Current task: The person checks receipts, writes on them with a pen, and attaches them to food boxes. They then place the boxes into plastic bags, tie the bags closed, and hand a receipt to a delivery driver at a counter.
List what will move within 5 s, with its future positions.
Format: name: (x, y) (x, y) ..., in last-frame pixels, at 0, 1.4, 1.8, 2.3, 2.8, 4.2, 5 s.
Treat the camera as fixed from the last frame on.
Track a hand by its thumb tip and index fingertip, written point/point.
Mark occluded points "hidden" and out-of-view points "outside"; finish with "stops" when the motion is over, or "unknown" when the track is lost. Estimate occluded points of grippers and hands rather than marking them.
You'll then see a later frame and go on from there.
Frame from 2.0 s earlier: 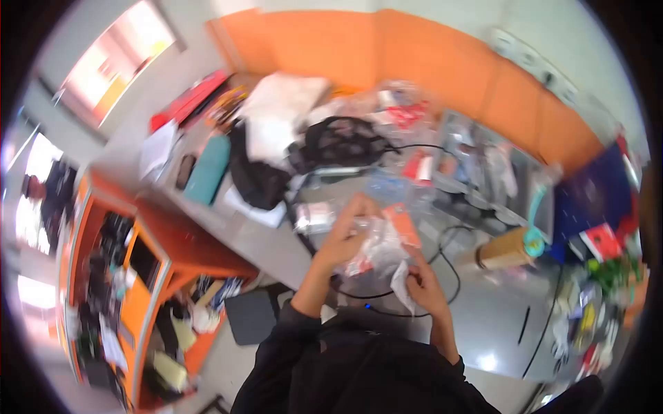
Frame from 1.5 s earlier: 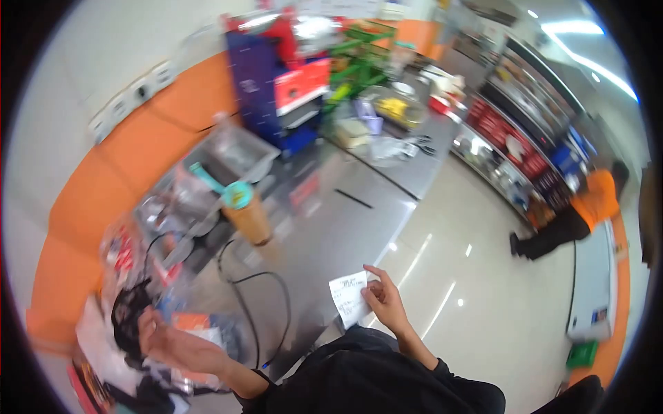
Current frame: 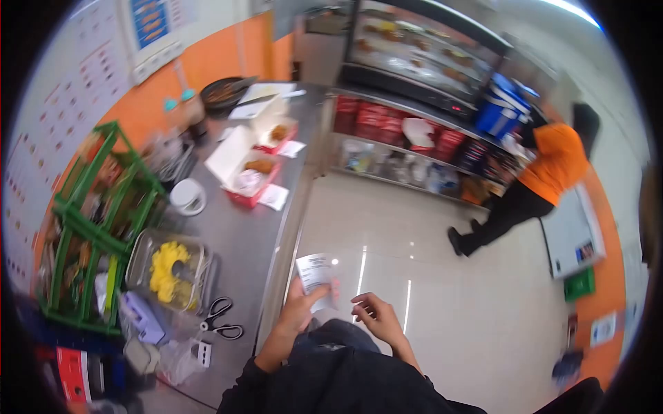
white paper receipt: (314, 279) (256, 211) (254, 211) (246, 245) (237, 257) stops
left hand: (328, 287)/(323, 267) (254, 207)/(252, 197) (252, 206)/(250, 200) (246, 237)/(240, 236) (239, 250)/(222, 256) (242, 242)/(233, 237) (190, 268)/(176, 265)
right hand: (356, 309)/(354, 302) (287, 200)/(278, 191) (282, 196)/(273, 188) (288, 181)/(283, 174) (288, 182)/(280, 170) (229, 251)/(207, 241) (195, 332)/(150, 323)

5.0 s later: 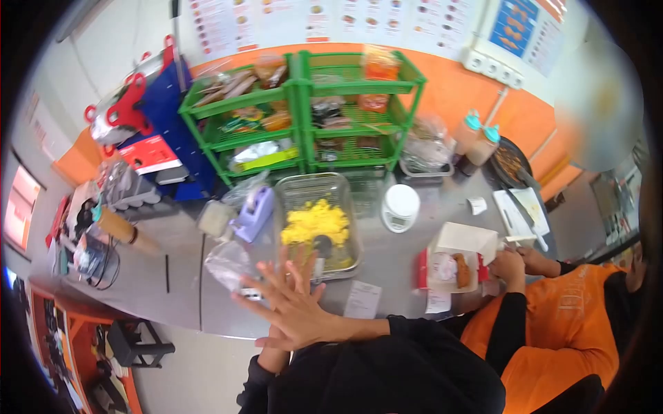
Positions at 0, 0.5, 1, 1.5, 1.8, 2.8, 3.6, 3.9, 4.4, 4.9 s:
small clear packet of brown sauce: hidden (252, 68) (262, 67) (419, 286) (471, 283) (475, 271) stops
left hand: (327, 283)/(323, 266) (175, 298)/(168, 290) (166, 284)/(161, 276) (305, 299)/(310, 287) (374, 317)/(381, 304) (424, 257)/(422, 254) (432, 274)/(436, 250) (436, 273)/(437, 250) (446, 231)/(433, 231) (451, 229)/(437, 234)
right hand: (260, 347)/(240, 299) (271, 62)/(268, 53) (272, 56)/(272, 55) (414, 283)/(414, 289) (470, 285)/(469, 289) (488, 270)/(494, 261) (493, 269)/(494, 258) (488, 269)/(491, 258) (484, 272)/(485, 263) (479, 274)/(478, 266)

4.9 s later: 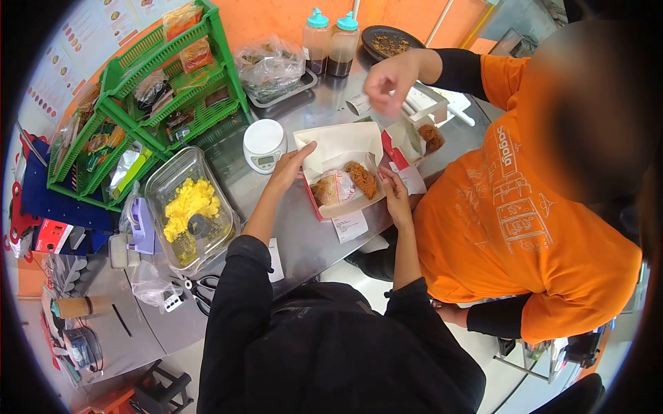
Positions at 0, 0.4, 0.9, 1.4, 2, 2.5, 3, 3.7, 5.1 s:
white paper receipt: (350, 226) (350, 226) (350, 226) (350, 226) (350, 226) (350, 226) (350, 226) (350, 226) (132, 309)
large red and white food box: (344, 180) (343, 180) (343, 178) (348, 182) (347, 189) (338, 179) (237, 272) (118, 366) (114, 348)
left hand: (313, 144)/(310, 155) (307, 144)/(309, 153) (299, 158)/(303, 159) (315, 203)/(309, 193) (318, 211)/(308, 185) (304, 200)/(296, 174) (220, 307)/(195, 287) (123, 379)/(114, 376) (137, 380)/(132, 382)
right hand: (384, 179)/(380, 169) (383, 175)/(379, 167) (384, 169)/(384, 156) (383, 174)/(381, 158) (382, 191)/(378, 166) (381, 185)/(373, 154) (281, 255)/(262, 225) (122, 357)/(106, 345) (136, 332)/(134, 332)

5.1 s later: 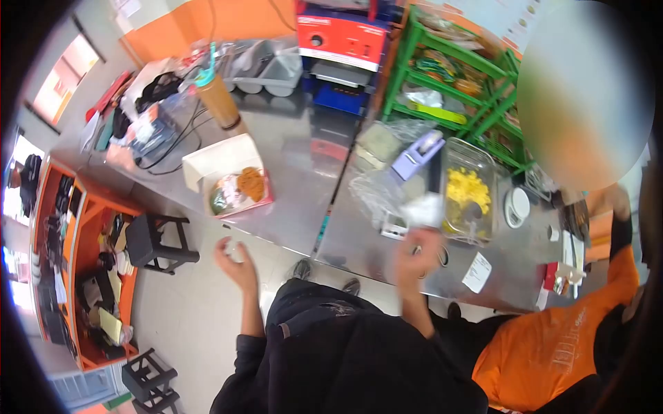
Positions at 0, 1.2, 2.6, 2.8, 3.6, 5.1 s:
white paper receipt: (423, 211) (276, 211) stops
black pen: hidden (294, 226) (297, 226) (303, 228) (302, 230) (293, 206)
left hand: (240, 244)/(228, 239) (270, 231)/(257, 212) stops
right hand: (410, 233)/(415, 232) (275, 219)/(276, 214) (278, 222)/(279, 219) (283, 222)/(283, 219) (285, 226)/(285, 222) (280, 203)/(294, 214)

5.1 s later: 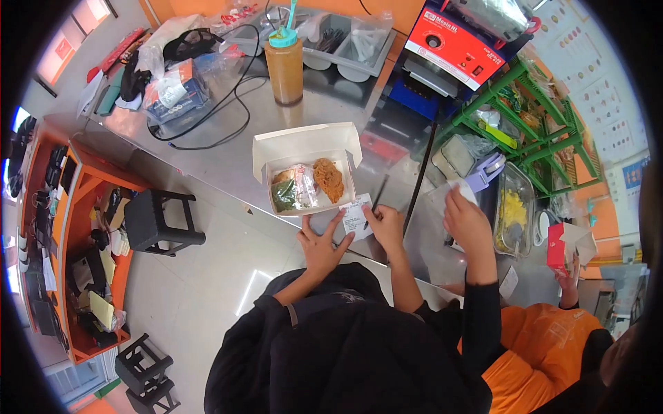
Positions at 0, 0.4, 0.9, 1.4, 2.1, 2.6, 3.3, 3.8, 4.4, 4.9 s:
white paper receipt: (356, 217) (359, 216) (359, 216) (359, 216) (359, 216) (359, 216) (359, 216) (351, 203) (362, 185) (354, 189)
large red and white food box: (309, 179) (309, 179) (309, 187) (309, 187) (280, 170) (265, 160) (264, 137) stops
black pen: (373, 210) (366, 175) hidden hidden (369, 192) (369, 192) (378, 193) (386, 194) (396, 195) (393, 195)
small pinkish paper receipt: (462, 191) (462, 191) (462, 191) (462, 191) (462, 191) (462, 191) (462, 191) (451, 174) (413, 174) (397, 178)
left hand: (351, 236)/(340, 213) (306, 226)/(279, 215) (266, 198)/(262, 197) (271, 202)/(267, 177) (249, 189)/(251, 166) (231, 177)/(238, 158) (262, 159)/(273, 141) (339, 208)/(351, 195) (359, 195)/(361, 175) (357, 193)/(355, 167)
right hand: (365, 207)/(376, 220) (361, 162)/(367, 155) (353, 182)/(356, 162) (351, 202)/(348, 166) (308, 198)/(304, 173) (324, 183)/(328, 162) (374, 207)/(380, 209) (392, 192)/(395, 178) (390, 199)/(392, 183) (390, 199)/(391, 183)

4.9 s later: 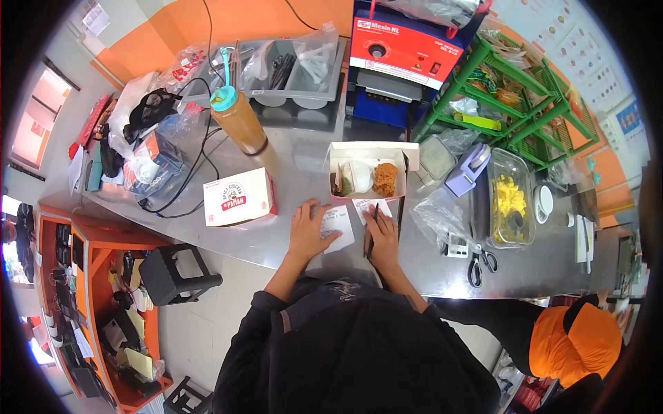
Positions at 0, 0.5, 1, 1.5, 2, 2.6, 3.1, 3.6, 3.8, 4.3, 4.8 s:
white paper receipt: (335, 228) (251, 212) (206, 198) (219, 213) (220, 212) (207, 185) (232, 189) (227, 187) (226, 186) (215, 193) (234, 217)
black pen: (373, 226) (440, 220) (460, 209) (477, 199) (400, 209) (263, 227) (252, 212) (257, 217) (263, 223) (489, 179) (483, 196)
left hand: (337, 231)/(329, 208) (255, 216)/(243, 204) (203, 206)/(201, 197) (231, 237)/(219, 218) (238, 235)/(222, 219) (224, 235)/(208, 200) (234, 226)/(225, 208) (234, 225)/(226, 203) (235, 227)/(228, 204) (223, 215)/(220, 197) (231, 210)/(231, 199)
right hand: (371, 229)/(369, 214) (435, 205)/(433, 211) (475, 174)/(473, 180) (467, 185)/(466, 187) (465, 193)/(467, 199) (253, 227)/(256, 228) (241, 216)/(245, 223) (245, 221)/(252, 224) (260, 220)/(269, 221) (474, 173)/(476, 178) (468, 185)/(468, 189)

